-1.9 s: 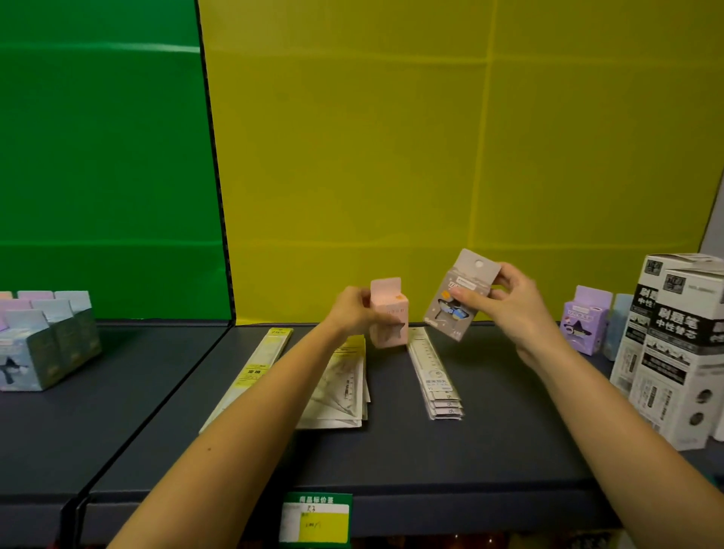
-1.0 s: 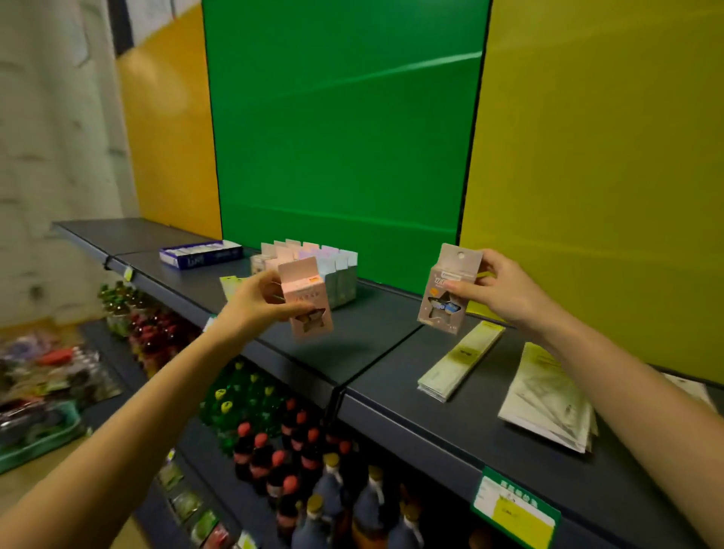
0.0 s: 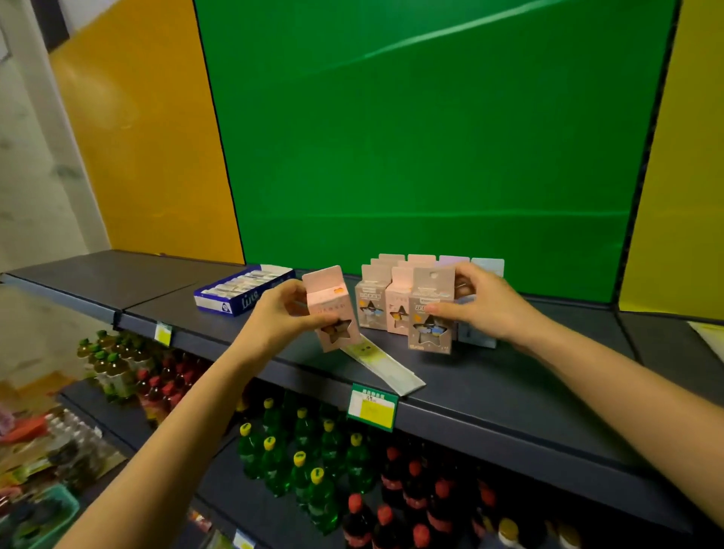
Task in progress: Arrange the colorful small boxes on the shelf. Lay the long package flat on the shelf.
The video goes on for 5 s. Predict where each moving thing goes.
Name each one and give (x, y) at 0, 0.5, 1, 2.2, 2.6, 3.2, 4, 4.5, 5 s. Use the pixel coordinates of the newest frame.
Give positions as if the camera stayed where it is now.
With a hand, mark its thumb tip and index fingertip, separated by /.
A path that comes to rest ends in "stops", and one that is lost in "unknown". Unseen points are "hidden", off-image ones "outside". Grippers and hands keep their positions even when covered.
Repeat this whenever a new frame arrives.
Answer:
pink star-window box: (333, 309) (320, 281) (315, 271) (402, 316) stops
beige star-window box: (432, 309) (378, 306) (364, 305) stops
long ruler package with yellow label: (381, 363) (381, 363) (381, 363) (366, 355) (355, 350) (357, 356) (360, 297) (671, 324) outside
long ruler package with yellow label: (384, 362) (384, 362) (384, 362) (393, 359) (383, 355) (392, 360) (428, 313) outside outside
left hand: (334, 316)/(323, 294) (317, 285)/(311, 267) (306, 276)/(302, 257) (324, 337)/(343, 319) (322, 335)/(336, 320) (351, 320)/(352, 321) (376, 332)/(392, 340) (689, 353)/(714, 374) outside
right hand: (424, 308)/(429, 273) (368, 302)/(378, 275) (355, 294)/(367, 262) (407, 319)/(419, 298) (360, 365)/(380, 351) (361, 370)/(374, 356) (403, 351)/(402, 335) outside outside

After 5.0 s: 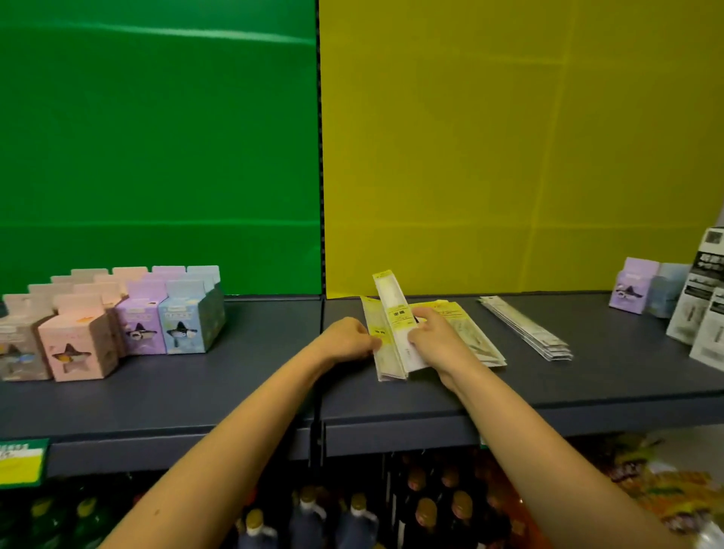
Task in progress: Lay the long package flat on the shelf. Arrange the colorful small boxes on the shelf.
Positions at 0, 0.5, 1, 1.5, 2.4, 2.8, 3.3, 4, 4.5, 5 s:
purple star-window box: (633, 286) (633, 286) (633, 286) (633, 286) (633, 286) (633, 286) (621, 280) (603, 271) (671, 311) (515, 438)
light blue star-window box: (667, 291) (667, 291) (667, 291) (667, 291) hidden hidden hidden outside outside (624, 330)
long ruler package with yellow label: (400, 320) (387, 339) (388, 339) (382, 332) stops
left hand: (382, 343)/(375, 353) (365, 312)/(359, 315) (374, 316)/(385, 319) (406, 320)/(396, 297) (660, 307)/(685, 311) (645, 289)/(647, 283) (687, 288)/(645, 264) (625, 272)/(608, 254) (722, 316)/(683, 291) (608, 442)/(499, 389)
right hand: (409, 332)/(404, 312) (391, 325)/(391, 337) (390, 328)/(379, 320) (400, 331)/(392, 307) outside outside outside outside outside (653, 336)/(652, 310)

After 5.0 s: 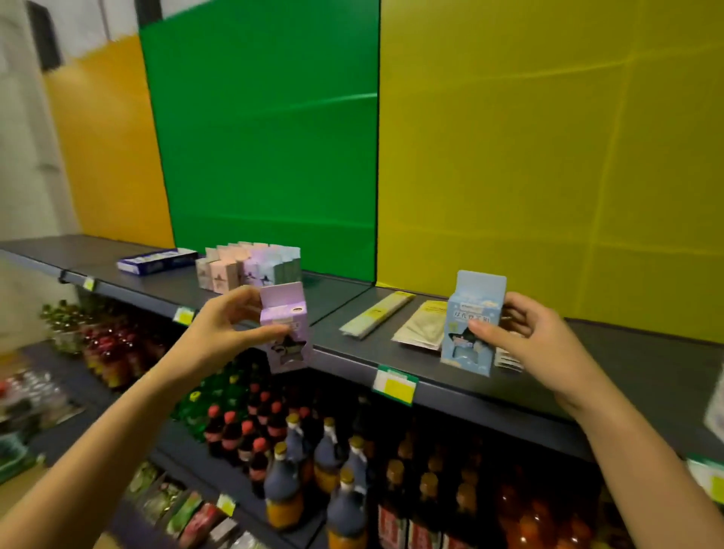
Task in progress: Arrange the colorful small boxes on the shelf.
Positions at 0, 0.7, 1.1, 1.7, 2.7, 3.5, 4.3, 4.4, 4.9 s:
purple star-window box: (286, 328) (193, 289) (234, 273) (243, 275) stops
light blue star-window box: (473, 323) (256, 281) (257, 279) (249, 272) (243, 273) (242, 272) (266, 280) (264, 280) (258, 278)
left hand: (297, 329)/(287, 303) (192, 287)/(189, 271) (230, 273)/(227, 257) (237, 268)/(244, 251) (205, 236)/(225, 221) (211, 266)/(214, 247) (211, 239)/(230, 253) (214, 238)/(231, 254) (207, 237)/(217, 240)
right hand: (467, 323)/(470, 302) (257, 283)/(265, 268) (259, 280)/(272, 263) (256, 274)/(266, 256) (251, 273)/(266, 259) (236, 271)/(262, 258) (289, 246)/(295, 261) (291, 249)/(282, 261) (284, 255)/(292, 259)

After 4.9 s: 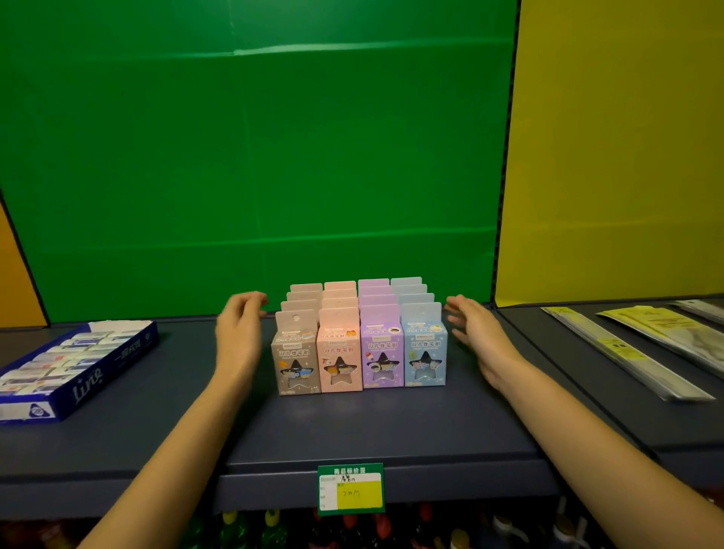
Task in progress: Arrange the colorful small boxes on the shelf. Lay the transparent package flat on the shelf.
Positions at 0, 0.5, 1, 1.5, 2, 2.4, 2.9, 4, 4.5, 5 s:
stack of transparent set-square packages: (673, 335) (673, 335) (673, 335) outside (717, 343) (713, 341) (714, 341) (701, 342) (692, 342) (687, 339)
left hand: (258, 292)/(270, 294) (479, 297)/(479, 303) (648, 347)/(608, 336) (673, 311)/(629, 301) (687, 293)/(722, 320) (697, 309)/(715, 321) outside/(690, 306) outside/(665, 324) (675, 298)/(643, 311) outside
right hand: (454, 295)/(440, 298) (651, 331)/(632, 321) (666, 358)/(642, 337) (705, 327)/(674, 301) (717, 323)/(683, 322) outside/(688, 316) (691, 296)/(657, 285) (676, 270)/(658, 277) (701, 293)/(673, 303) outside

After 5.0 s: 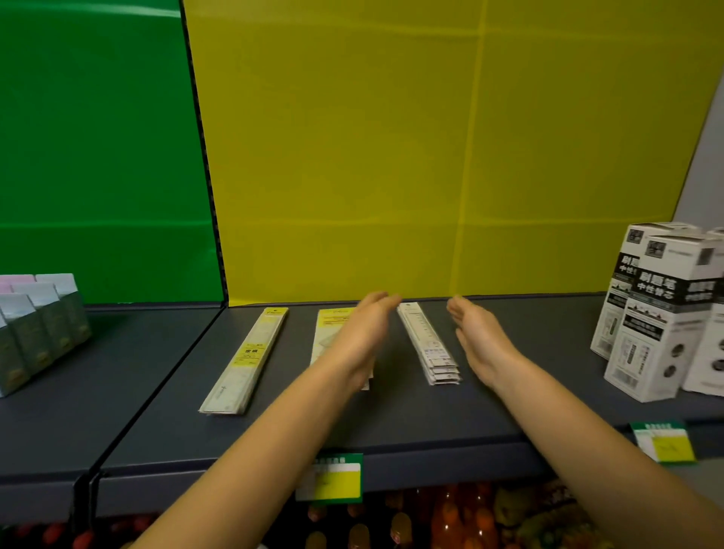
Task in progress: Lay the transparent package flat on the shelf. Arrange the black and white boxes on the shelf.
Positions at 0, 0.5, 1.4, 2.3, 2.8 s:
tall black and white refill box: (622, 289) (622, 289) (622, 289) (611, 300) (618, 307)
tall black and white refill box: (662, 319) (662, 319) (662, 319) (662, 319) (652, 305)
tall black and white refill box: (709, 334) (709, 334) (709, 334) (699, 296) (685, 304)
left hand: (394, 296)/(387, 288) (426, 306)/(423, 317) (610, 333)/(600, 330) (626, 338)/(588, 308) (624, 352)/(615, 319)
right hand: (450, 296)/(449, 300) (446, 318)/(428, 322) (702, 346)/(705, 303) (705, 327)/(685, 289) (688, 337)/(670, 299)

